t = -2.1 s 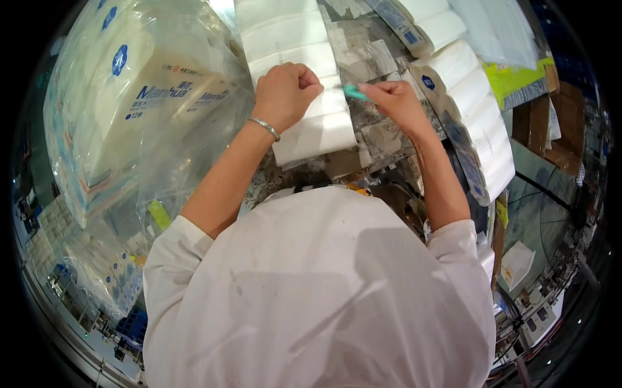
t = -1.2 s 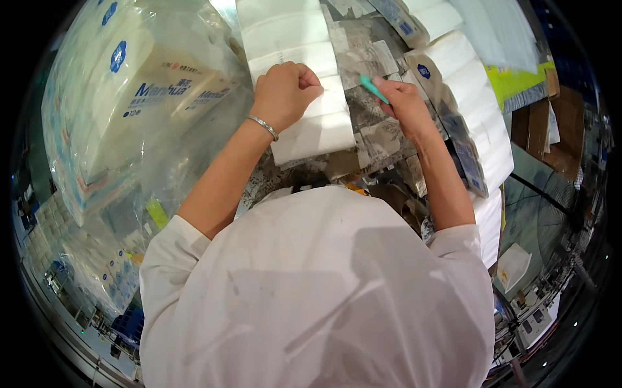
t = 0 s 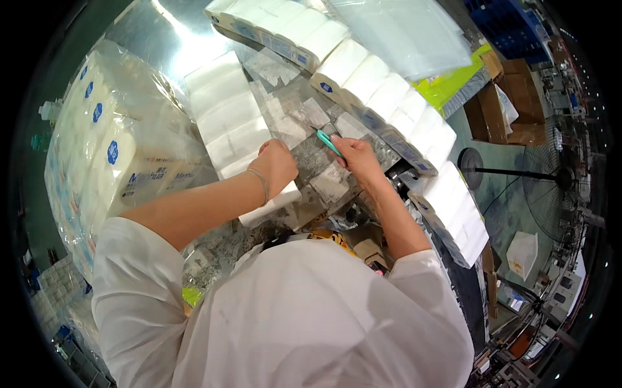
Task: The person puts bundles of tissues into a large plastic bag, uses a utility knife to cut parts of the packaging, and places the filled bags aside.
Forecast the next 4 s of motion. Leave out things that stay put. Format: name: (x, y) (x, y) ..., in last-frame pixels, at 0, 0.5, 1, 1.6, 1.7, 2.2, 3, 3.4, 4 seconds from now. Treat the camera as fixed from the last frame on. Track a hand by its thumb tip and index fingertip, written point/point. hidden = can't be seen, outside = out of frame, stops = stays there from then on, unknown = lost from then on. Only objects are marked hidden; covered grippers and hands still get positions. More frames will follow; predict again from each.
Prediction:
teal utility knife: (329, 144) (395, 44) hidden hidden hidden hidden hidden hidden hidden
long white tissue pack: (236, 131) (236, 131) (237, 126) (242, 133) (242, 133) (247, 138) (254, 142) (252, 141) (247, 152)
left hand: (266, 172)/(266, 171) (253, 142)/(253, 126) (263, 192)/(266, 173) (245, 179)/(242, 167) (246, 178)/(242, 166) (241, 173)/(232, 160) (286, 232)/(290, 225) (227, 173)/(232, 168) (237, 201)/(241, 174)
right hand: (335, 135)/(332, 153) (398, 49)/(398, 59) (294, 165)/(281, 146) (281, 146)/(285, 142) (291, 140)/(293, 136) (283, 148)/(286, 146) (316, 139)/(315, 136) (308, 120)/(306, 122) (295, 173)/(292, 147)

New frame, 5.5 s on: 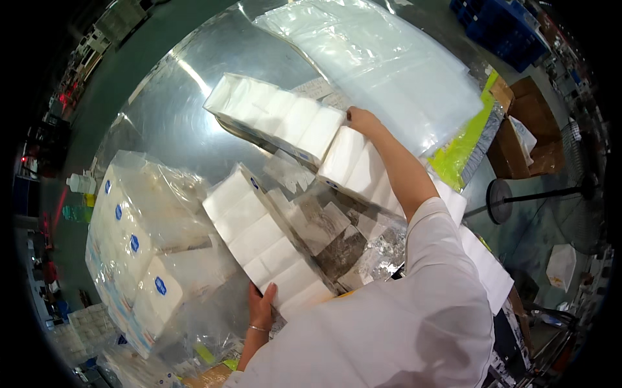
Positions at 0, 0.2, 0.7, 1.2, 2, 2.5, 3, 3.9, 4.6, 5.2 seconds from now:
teal utility knife: hidden (386, 141) (413, 129) (331, 264) (324, 264) (324, 264) (323, 265) (330, 258) (326, 265) (331, 263)
long white tissue pack: (264, 242) (261, 243) (265, 247) (273, 252) (276, 254) (276, 254) hidden hidden hidden hidden
left hand: (273, 284)/(262, 274) (272, 288)/(264, 276) (273, 282)/(251, 270) (301, 265)/(267, 238) stops
right hand: (348, 122)/(350, 118) (354, 119)/(359, 117) (406, 115)/(405, 113) (336, 266)/(329, 256) stops

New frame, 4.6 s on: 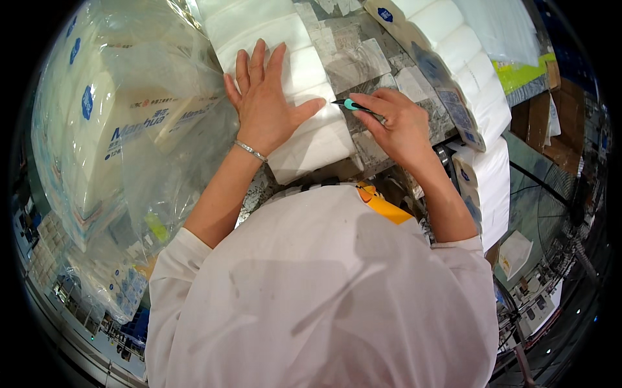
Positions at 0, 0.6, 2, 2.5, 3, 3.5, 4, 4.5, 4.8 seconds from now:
large clear bag of tissue packs: (126, 123) (126, 123) (126, 123) (126, 123) (114, 103) (106, 138) (115, 133) (121, 111) (117, 110)
long white tissue pack: hidden hidden (271, 70) (384, 60) (252, 201) (253, 190) (172, 186) (163, 181) (163, 181)
long white tissue pack: (448, 64) (448, 64) (448, 64) (448, 64) (448, 64) (448, 64) (448, 64) (448, 64) (438, 52)
right hand: (361, 114)/(358, 97) (361, 117)/(359, 101) (324, 62)/(317, 60) (444, 115)/(409, 93) (295, 201)/(277, 183) (278, 198)/(268, 184) (168, 217)/(193, 170) (333, 60)/(333, 55) outside

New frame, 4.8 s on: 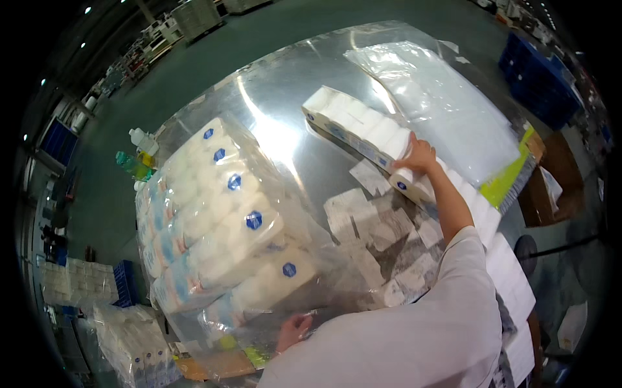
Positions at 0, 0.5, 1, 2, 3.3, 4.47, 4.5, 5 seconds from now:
large clear bag of tissue packs: (224, 233) (224, 233) (224, 233) (224, 233) (230, 244) (243, 205) (248, 210) (242, 205)
long white tissue pack: (442, 199) (405, 167) (376, 179) (407, 243) (259, 333) hidden hidden hidden
left hand: (308, 319)/(306, 320) (366, 287)/(365, 277) (343, 215)/(344, 212) (354, 325)/(346, 289) (203, 351)/(200, 350) (223, 324)/(216, 318) (228, 325)/(221, 320) (234, 311)/(233, 308)
right hand: (395, 162)/(413, 130) (393, 145)/(404, 119) (400, 180)/(408, 189) (445, 262)/(430, 243) (269, 338)/(307, 302) (362, 247)/(351, 243) (362, 247)/(353, 244) (324, 254)/(331, 258)

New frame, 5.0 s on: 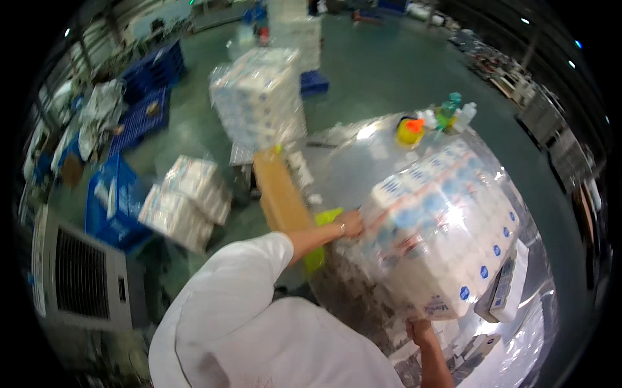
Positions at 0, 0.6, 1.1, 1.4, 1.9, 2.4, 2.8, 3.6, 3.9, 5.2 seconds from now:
large clear bag of tissue packs: (437, 233) (387, 278) (237, 256) (187, 266) (165, 280) (172, 268) (176, 271) hidden hidden hidden
long white tissue pack: (467, 374) (467, 374) (467, 374) (467, 374) (467, 374) (467, 374) (467, 374) (467, 374) (467, 374) (486, 345)
left hand: (357, 232)/(357, 230) (234, 266)/(235, 274) (121, 285)/(123, 289) (123, 283)/(125, 286) (121, 289)/(121, 289) (133, 260)/(134, 261) (153, 266)/(153, 267) (58, 282)/(73, 318) (101, 283)/(106, 314) (468, 340)/(460, 339)
right hand: (413, 313)/(410, 319) (385, 375)/(383, 378) (261, 335)/(261, 328) (212, 259)/(216, 263) (192, 284)/(196, 285) (190, 285)/(190, 288) (189, 287)/(191, 286) (275, 326)/(275, 324) (306, 337)/(306, 334) (477, 359)/(472, 356)

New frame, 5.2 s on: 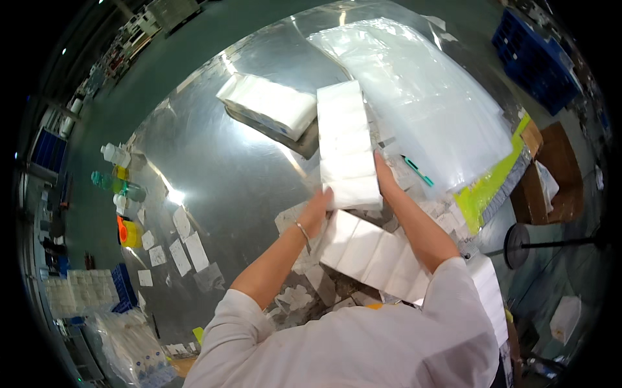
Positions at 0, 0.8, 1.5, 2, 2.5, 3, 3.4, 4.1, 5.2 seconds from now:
teal utility knife: (418, 171) (418, 171) (418, 171) (418, 171) (392, 168) (334, 200) (333, 209) (319, 220) (352, 200)
long white tissue pack: (348, 145) (213, 241) (208, 248) stops
long white tissue pack: (374, 257) (359, 240) (319, 241) (310, 239) (304, 240) stops
left hand: (330, 186)/(332, 186) (231, 267)/(227, 254) (318, 284)/(323, 280) (315, 283)/(291, 263) (298, 232)/(278, 208) (301, 227)/(282, 199) unknown
right hand: (370, 155)/(367, 156) (364, 256)/(363, 205) (346, 244)/(344, 237) (337, 196)/(344, 196) (398, 179)/(404, 173) (339, 213)/(350, 203) (346, 220)/(342, 210) (334, 222)/(333, 212) (355, 199)/(351, 203)

